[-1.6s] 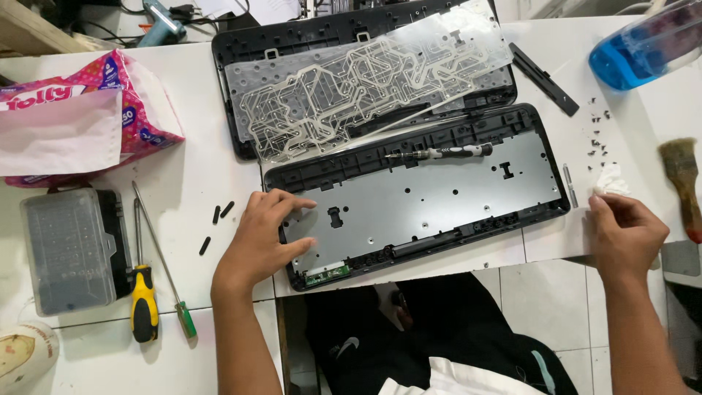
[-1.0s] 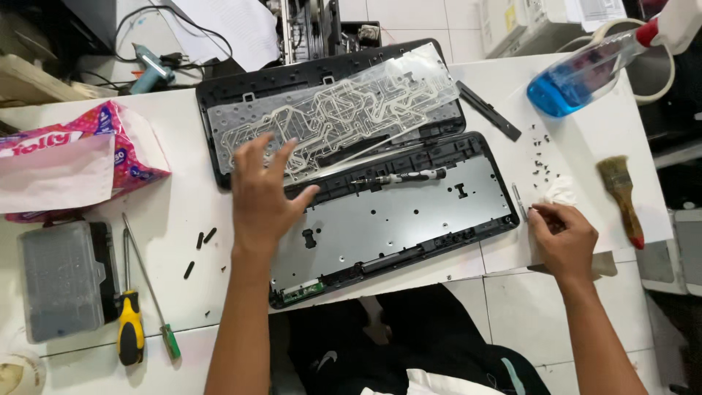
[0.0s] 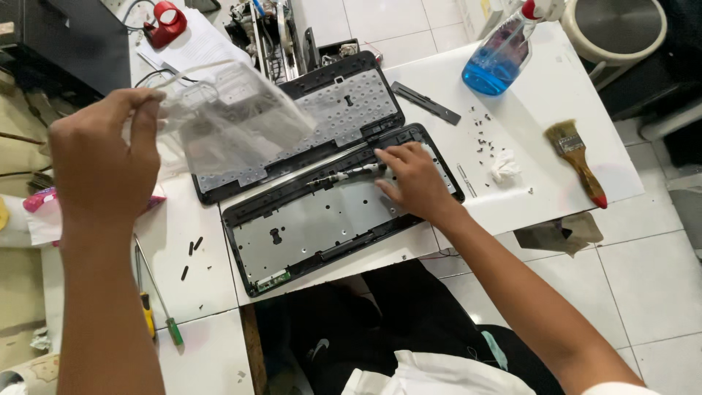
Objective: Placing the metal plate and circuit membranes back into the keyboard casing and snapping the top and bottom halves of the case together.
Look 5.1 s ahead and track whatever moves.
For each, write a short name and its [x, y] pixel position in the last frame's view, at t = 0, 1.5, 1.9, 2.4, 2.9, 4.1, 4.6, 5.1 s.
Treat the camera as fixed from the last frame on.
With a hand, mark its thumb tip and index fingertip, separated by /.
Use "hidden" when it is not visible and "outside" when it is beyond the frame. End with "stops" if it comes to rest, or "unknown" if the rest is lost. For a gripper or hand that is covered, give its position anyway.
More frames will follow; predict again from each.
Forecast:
transparent circuit membrane: [230, 115] [233, 117] [318, 121] [332, 119] [352, 117] [355, 121] [351, 111] [352, 106]
black and silver precision screwdriver: [351, 173] [443, 105] stops
black keyboard bottom casing: [340, 211] [339, 210] [339, 212] [326, 217] stops
left hand: [154, 102]/[159, 98] [192, 133]/[200, 119] [284, 122]/[286, 132] [300, 127]/[300, 138] [327, 139]/[324, 148] [340, 148]/[321, 114] [426, 199]/[413, 155] [428, 197]/[412, 155]
right hand: [380, 182]/[380, 154] [444, 201]/[439, 165] [442, 203]/[440, 159] [433, 199]/[428, 163] [429, 192]/[424, 164] [402, 146]/[403, 141] [401, 141]/[406, 144] [405, 133]/[412, 133]

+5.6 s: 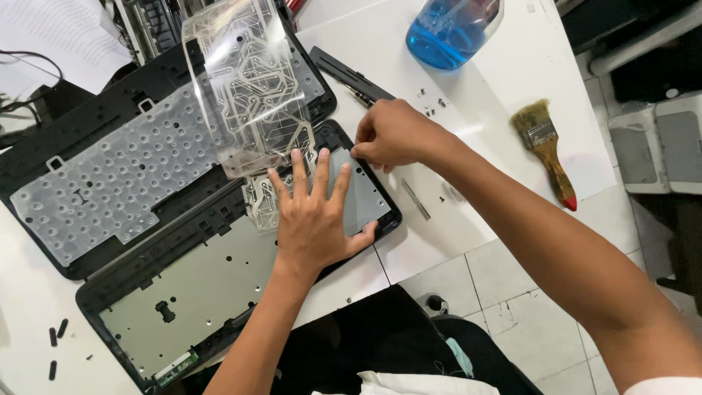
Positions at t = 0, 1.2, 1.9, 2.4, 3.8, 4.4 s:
transparent circuit membrane: [252, 99] [231, 112] [237, 97] [233, 106] [239, 102] [231, 101]
left hand: [374, 223]/[347, 165] [371, 223]/[345, 168] [372, 224]/[343, 166] [339, 220]/[330, 182] [353, 226]/[318, 162] [356, 234]/[316, 160]
right hand: [352, 151]/[362, 160] [372, 169]/[364, 162] [366, 173]/[363, 154] [372, 197]/[360, 153] [355, 196]/[359, 148] [361, 148]/[360, 148]

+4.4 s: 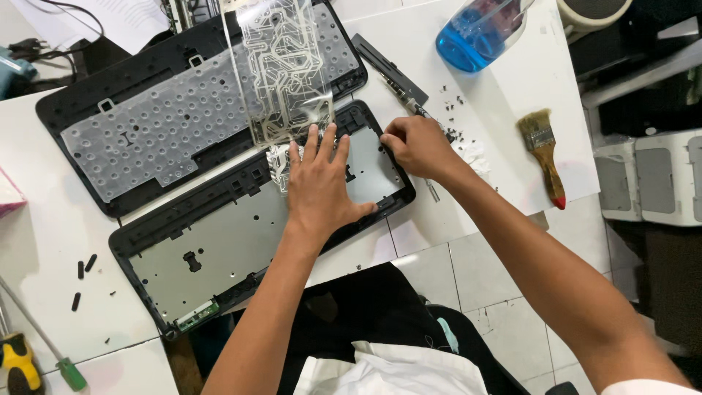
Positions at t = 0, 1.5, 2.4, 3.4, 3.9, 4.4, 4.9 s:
transparent circuit membrane: [281, 77] [279, 70] [221, 126] [106, 202] [100, 193] stops
left hand: [373, 211]/[346, 140] [74, 285]/[74, 274] [80, 287]/[79, 273] [83, 287]/[74, 286] [88, 288]/[103, 300] [118, 271]/[110, 273] [131, 260]/[123, 262]
right hand: [386, 136]/[383, 137] [259, 160]/[300, 95] [159, 180]/[198, 103] [45, 272]/[91, 293] [70, 273]/[112, 274] [250, 263]/[224, 220] [252, 268]/[237, 215]

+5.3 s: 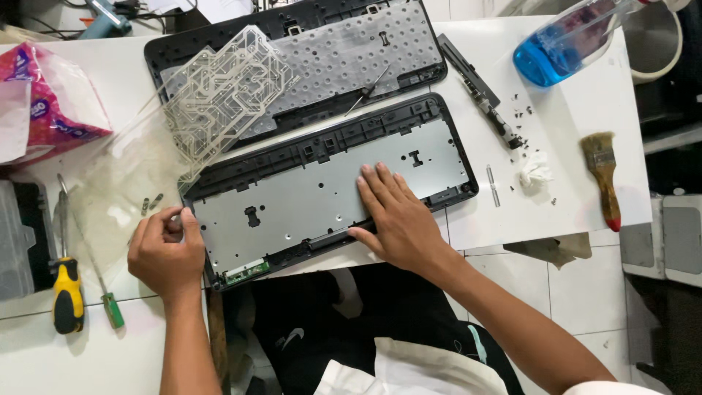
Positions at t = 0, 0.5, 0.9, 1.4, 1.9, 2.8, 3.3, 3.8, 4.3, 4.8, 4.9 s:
black keyboard bottom casing: [329, 190] [329, 190] [329, 190] [325, 191] [327, 187] [321, 193] [326, 194] [325, 192] [318, 190] stops
left hand: [184, 213]/[181, 213] [180, 214]/[179, 213] [182, 217]/[178, 217] [176, 220]/[172, 220] [168, 219]/[171, 221] [174, 211]/[178, 227] [171, 213]/[176, 225] [165, 212]/[171, 226] stops
right hand: [348, 233]/[359, 180] [403, 182]/[409, 127] [386, 148]/[390, 141] [390, 152]/[393, 140] [380, 137]/[406, 144] [349, 157]/[367, 158] [350, 156]/[371, 166] [305, 177]/[327, 170] [276, 178]/[309, 177] stops

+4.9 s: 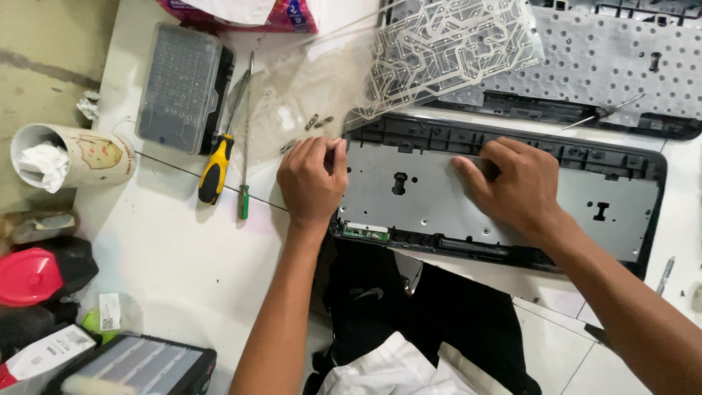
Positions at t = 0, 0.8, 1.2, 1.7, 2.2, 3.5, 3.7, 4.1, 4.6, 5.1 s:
silver metal plate: [496, 200] [494, 198] [493, 202] [507, 219] [513, 214] [502, 225] [501, 227] [492, 226] stops
black keyboard bottom casing: [496, 193] [497, 192] [497, 197] [495, 209] [499, 204] [499, 216] [501, 219] [499, 218] [493, 216] [492, 219]
left hand: [341, 138]/[338, 154] [340, 135]/[339, 151] [339, 138]/[338, 153] [369, 162]/[343, 129] [375, 146]/[377, 131] [381, 144]/[383, 128] [381, 144]/[384, 128] [386, 145]/[383, 128] stops
right hand: [458, 160]/[485, 171] [420, 157]/[438, 158] [421, 159]/[437, 162] [424, 168]/[442, 171] [428, 168]/[423, 156] [427, 188]/[412, 162] [431, 187]/[418, 159] [461, 200]/[460, 170] [423, 226]/[425, 203] [373, 220]/[346, 210]

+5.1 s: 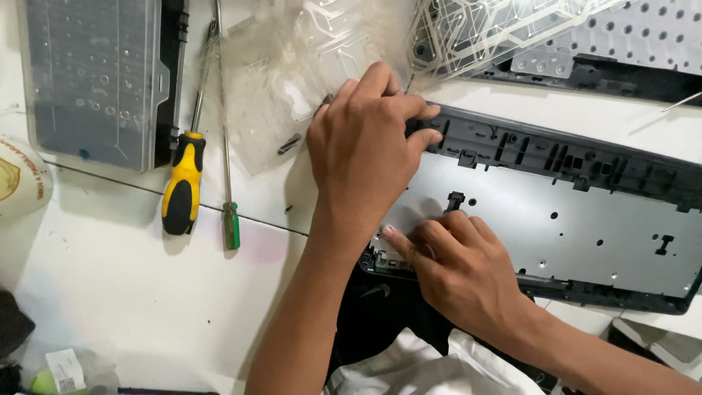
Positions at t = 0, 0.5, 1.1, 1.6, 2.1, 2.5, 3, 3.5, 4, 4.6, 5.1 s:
silver metal plate: [554, 230] [554, 230] [554, 230] [548, 226] [571, 230] [569, 229] [580, 230] [576, 232] [552, 210] [544, 209] [532, 212]
black keyboard bottom casing: [554, 219] [556, 219] [579, 230] [601, 232] [621, 234] [624, 232] [635, 232] [635, 235] [551, 198] [536, 194] [539, 201]
left hand: [439, 136]/[430, 115] [383, 204]/[444, 117] [433, 221]/[450, 132] [644, 295]/outside [664, 293]/outside [656, 292]/outside [663, 291]/outside [658, 290]/outside [684, 289]/outside outside outside
right hand: [419, 238]/[385, 230] [416, 239]/[391, 234] outside [691, 301]/outside outside outside outside outside [654, 280]/[687, 247] [652, 278]/[688, 248] [679, 285]/outside

